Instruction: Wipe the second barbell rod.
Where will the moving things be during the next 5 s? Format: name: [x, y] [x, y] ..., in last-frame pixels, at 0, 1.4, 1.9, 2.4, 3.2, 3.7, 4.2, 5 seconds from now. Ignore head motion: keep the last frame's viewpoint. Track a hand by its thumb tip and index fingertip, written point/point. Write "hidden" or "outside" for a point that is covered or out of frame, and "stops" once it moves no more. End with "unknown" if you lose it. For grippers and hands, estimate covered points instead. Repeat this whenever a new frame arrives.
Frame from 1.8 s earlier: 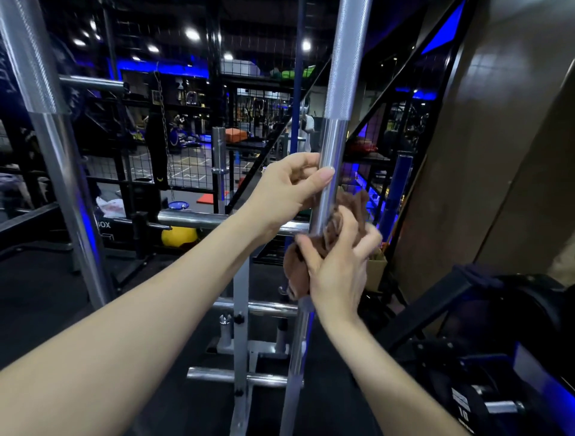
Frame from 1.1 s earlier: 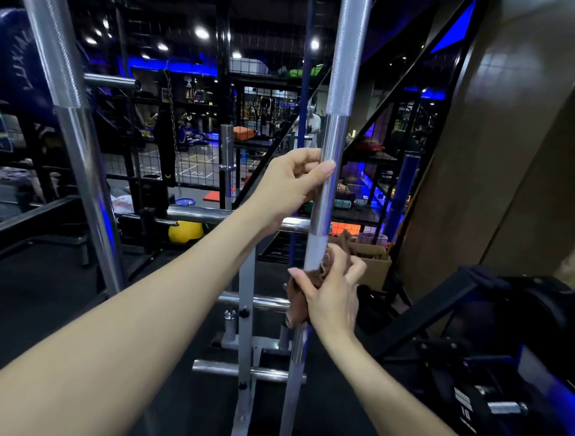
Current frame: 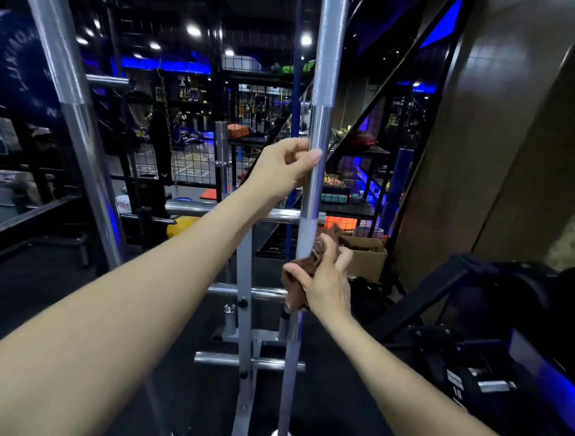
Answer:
brown cleaning cloth: [307, 267] [292, 371] [273, 413] [261, 358] [292, 221] [306, 222] [297, 250] [299, 271]
left hand: [319, 153]/[325, 152] [289, 341]/[298, 349] [207, 366]/[194, 374] [259, 325]/[261, 336] [329, 220]/[288, 222] [316, 198]/[282, 177] [322, 219]/[289, 207] [323, 256]/[297, 264]
right hand: [286, 262]/[321, 235] [318, 334]/[313, 324] [312, 336]/[310, 358] [284, 360]/[278, 374] [316, 174]/[309, 188] [315, 170]/[323, 194] [313, 170]/[320, 193] [312, 172]/[310, 190]

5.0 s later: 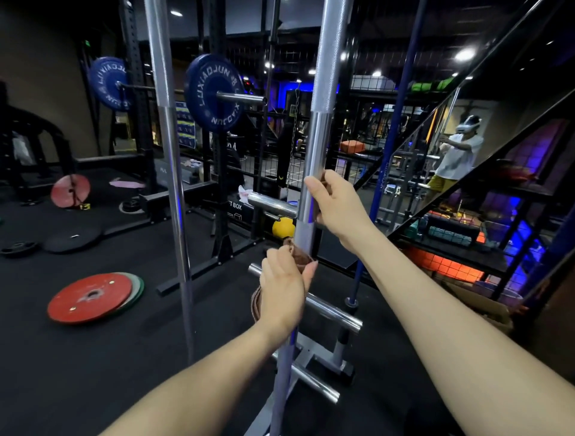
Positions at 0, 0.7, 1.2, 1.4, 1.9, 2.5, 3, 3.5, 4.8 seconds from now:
brown cleaning cloth: [289, 268] [293, 251] [302, 268] [307, 264] [303, 276] [299, 308] [300, 299] [301, 295] [301, 290]
left hand: [313, 260]/[294, 262] [305, 218]/[296, 221] [312, 238]/[298, 228] [314, 236]/[294, 229] [312, 253]/[289, 243] [311, 279]/[292, 276] [306, 267]/[288, 264] [301, 253]/[288, 255] [300, 250]/[288, 248]
right hand: [304, 173]/[309, 192] [305, 178]/[312, 194] [307, 178]/[317, 195] [306, 181]/[318, 197] [306, 182]/[314, 198] [307, 196]/[307, 202] [308, 193]/[309, 200] [309, 195]/[312, 202] [306, 197]/[306, 206]

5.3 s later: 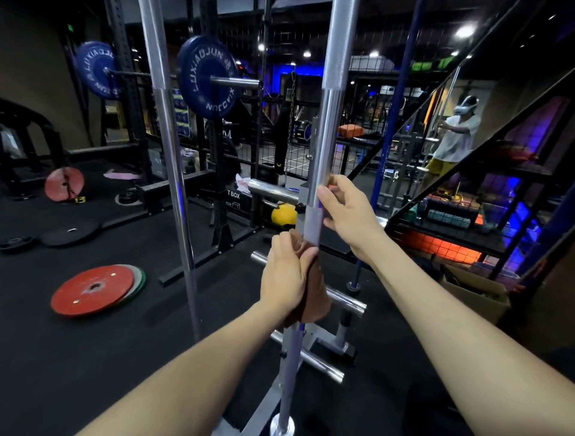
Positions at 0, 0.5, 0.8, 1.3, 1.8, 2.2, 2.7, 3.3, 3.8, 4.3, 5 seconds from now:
brown cleaning cloth: [309, 283] [306, 291] [303, 274] [302, 290] [303, 305] [295, 332] [296, 341] [292, 318] [293, 318] [289, 324] [293, 324]
left hand: [311, 244]/[297, 244] [309, 253]/[295, 254] [318, 243]/[302, 239] [318, 261]/[300, 258] [314, 279]/[299, 278] [313, 305]/[297, 300] [312, 317]/[296, 311] [315, 297]/[297, 290] [310, 297]/[302, 284] [312, 304]/[300, 291] [300, 307]/[290, 282]
right hand: [317, 183]/[314, 182] [314, 209]/[308, 213] [317, 220]/[309, 223] [317, 261]/[307, 269] [311, 269]/[306, 270] [309, 271]/[305, 271] [307, 273]/[305, 271] [309, 273]/[306, 273] [308, 273]/[307, 272] [310, 274]/[303, 277] [307, 269]/[302, 282]

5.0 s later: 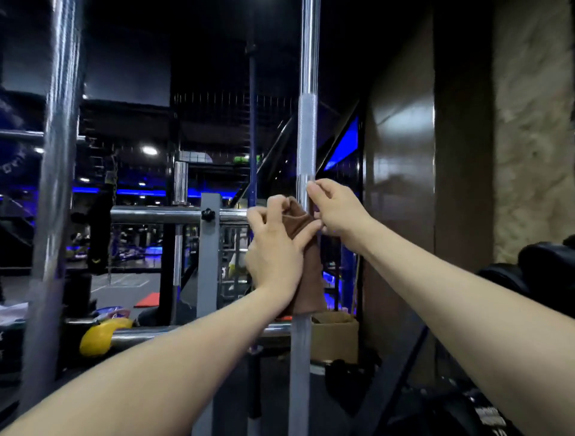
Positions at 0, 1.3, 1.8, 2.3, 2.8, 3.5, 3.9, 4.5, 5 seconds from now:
brown cleaning cloth: [305, 261] [307, 290] [308, 297] [305, 310] [308, 309] [305, 351] [309, 344] [305, 388] [306, 365]
left hand: [317, 217]/[288, 205] [312, 253]/[286, 236] [310, 261]/[284, 246] [308, 271]/[281, 260] [309, 265]/[282, 257] [309, 305]/[281, 294] [310, 302]/[282, 289] [310, 341]/[285, 328] [307, 326]/[282, 312]
right hand: [303, 182]/[304, 197] [297, 185]/[297, 198] [298, 206]/[301, 203] [299, 226]/[298, 224] [298, 233]/[299, 231] [302, 254]/[301, 257] [302, 250]/[297, 252] [296, 281]/[293, 286] [296, 281]/[294, 282]

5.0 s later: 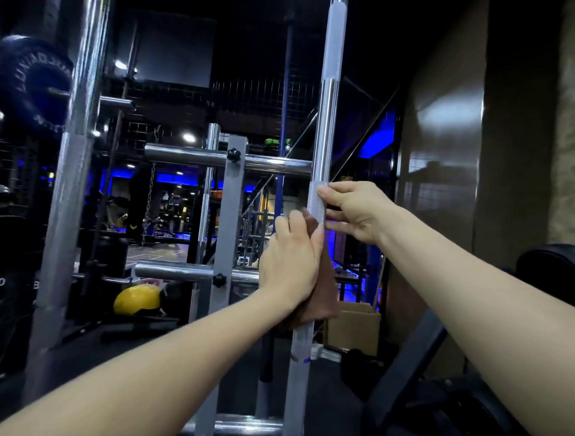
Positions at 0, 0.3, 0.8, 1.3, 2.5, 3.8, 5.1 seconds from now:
brown cleaning cloth: [319, 274] [323, 248] [328, 215] [325, 237] [328, 215] [317, 334] [319, 328]
left hand: [323, 229]/[298, 224] [327, 203]/[300, 193] [332, 172]/[302, 163] [329, 189]/[300, 182] [333, 165]/[305, 154] [324, 302]/[297, 288] [321, 279]/[294, 278]
right hand: [316, 189]/[313, 190] [312, 189]/[315, 184] [324, 168]/[324, 184] [331, 183]/[321, 192] [322, 135]/[317, 143] [316, 159]/[324, 172] [316, 190]/[315, 197]

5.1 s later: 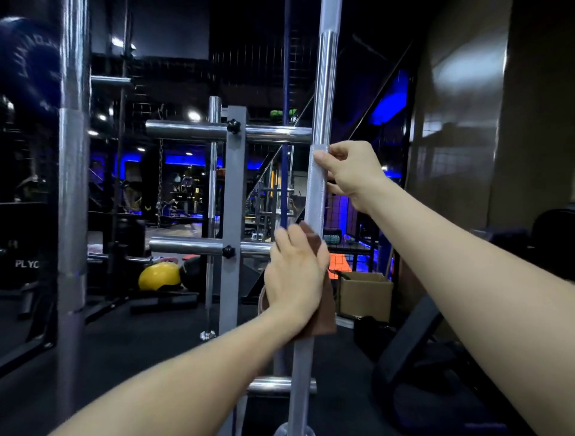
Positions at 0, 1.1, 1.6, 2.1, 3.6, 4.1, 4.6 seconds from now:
brown cleaning cloth: [320, 288] [308, 321] [311, 231] [351, 189] [305, 151] [299, 171] [298, 210]
left hand: [320, 242]/[295, 243] [319, 272]/[291, 263] [298, 144]/[302, 167] [286, 138]/[298, 156] [302, 253]/[314, 246] [301, 253]/[312, 245] [298, 271]/[312, 266]
right hand: [313, 153]/[313, 161] [317, 216]/[319, 222] [305, 176]/[291, 187] [359, 163]/[366, 136] [292, 149]/[298, 133] [291, 167]/[289, 142] [290, 211]/[292, 183]

